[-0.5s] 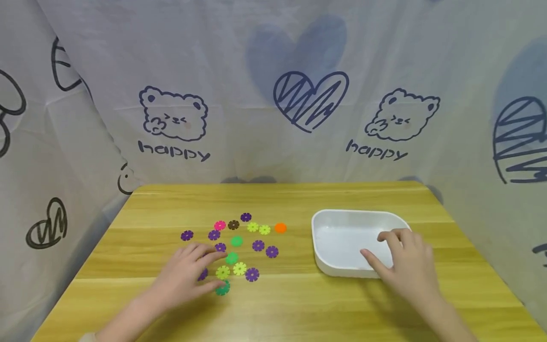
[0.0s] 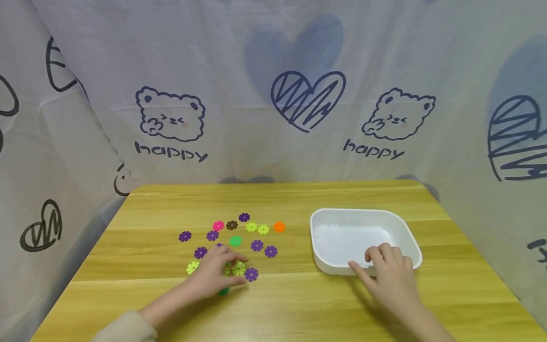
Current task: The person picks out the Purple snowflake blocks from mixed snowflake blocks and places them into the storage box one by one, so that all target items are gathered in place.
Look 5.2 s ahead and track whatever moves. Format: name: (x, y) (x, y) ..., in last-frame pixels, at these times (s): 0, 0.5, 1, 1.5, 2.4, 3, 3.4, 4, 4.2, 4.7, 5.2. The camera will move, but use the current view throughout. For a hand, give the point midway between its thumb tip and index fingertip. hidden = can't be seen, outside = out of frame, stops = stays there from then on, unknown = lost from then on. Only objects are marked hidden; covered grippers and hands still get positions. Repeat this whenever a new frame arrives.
purple snowflake block: (251, 275) (251, 275) (252, 274) (259, 272) (317, 219) (365, 218) (382, 222) (383, 237) stops
left hand: (248, 267) (255, 271) (256, 271) (260, 262) (312, 210) (357, 210) (371, 214) (374, 225) (365, 225) (315, 223) (273, 225)

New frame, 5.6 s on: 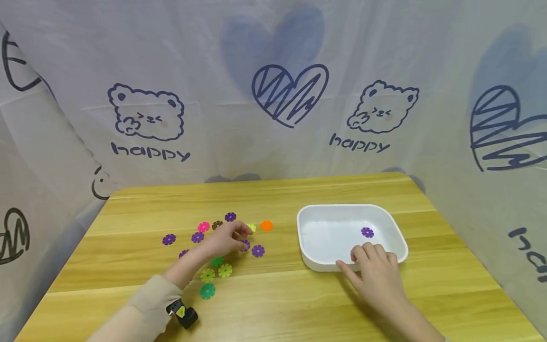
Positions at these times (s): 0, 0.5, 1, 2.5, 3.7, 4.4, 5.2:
purple snowflake block: (245, 245) (246, 246) (244, 244) (323, 204) (354, 231) stops
left hand: (248, 237) (249, 242) (247, 236) (321, 196) (346, 219) (302, 201) (260, 234)

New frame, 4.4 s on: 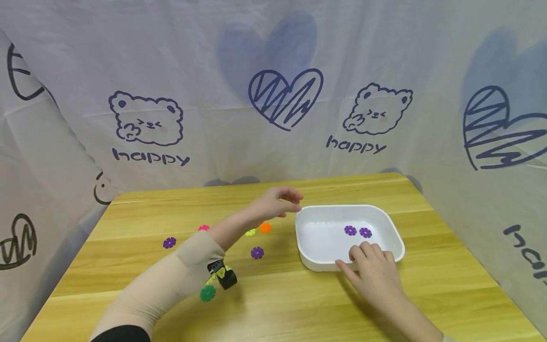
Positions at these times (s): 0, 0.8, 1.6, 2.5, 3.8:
purple snowflake block: (257, 253) (257, 253) (258, 252) (280, 224) (333, 232)
left hand: (299, 202) (259, 235) (259, 250) (279, 218) (331, 215)

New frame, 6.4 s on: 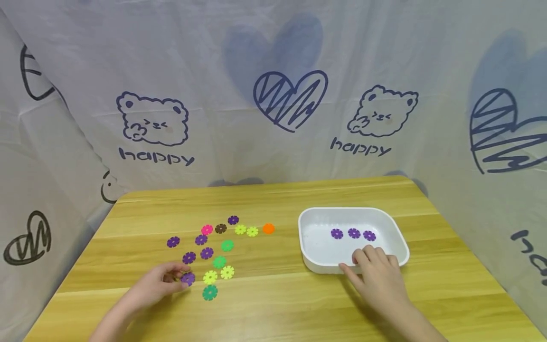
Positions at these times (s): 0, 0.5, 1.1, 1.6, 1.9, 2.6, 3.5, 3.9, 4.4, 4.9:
purple snowflake block: (188, 279) (186, 280) (208, 258) (264, 240) (289, 228) (319, 221) (318, 234) stops
left hand: (193, 273) (190, 275) (211, 252) (262, 233) (285, 222) (314, 214) (286, 216) (248, 227) (197, 230) (178, 229)

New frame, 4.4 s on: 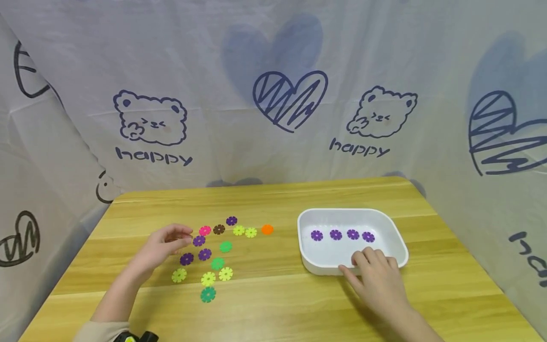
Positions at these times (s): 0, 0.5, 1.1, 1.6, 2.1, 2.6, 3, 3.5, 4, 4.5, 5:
purple snowflake block: (171, 243) (171, 243) (172, 243) (175, 241) (208, 226) (264, 217) (311, 220) (350, 227) hidden hidden hidden
left hand: (195, 231) (175, 230) (179, 236) (183, 233) (213, 220) (267, 211) (308, 216) (343, 223) (366, 237) (350, 227) (312, 219)

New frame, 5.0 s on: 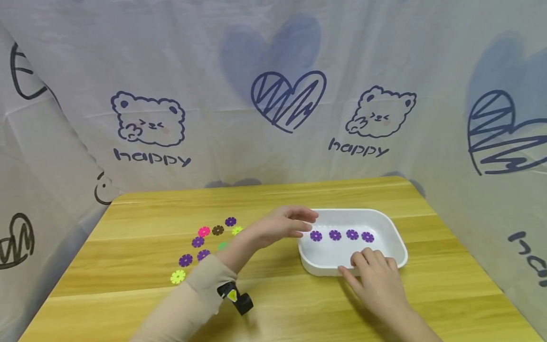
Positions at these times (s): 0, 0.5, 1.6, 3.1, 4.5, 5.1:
purple snowflake block: (185, 260) (185, 260) (185, 260) (197, 245) (318, 222) (345, 238)
left hand: (311, 220) (262, 226) (191, 242) (200, 238) (311, 216) (337, 226)

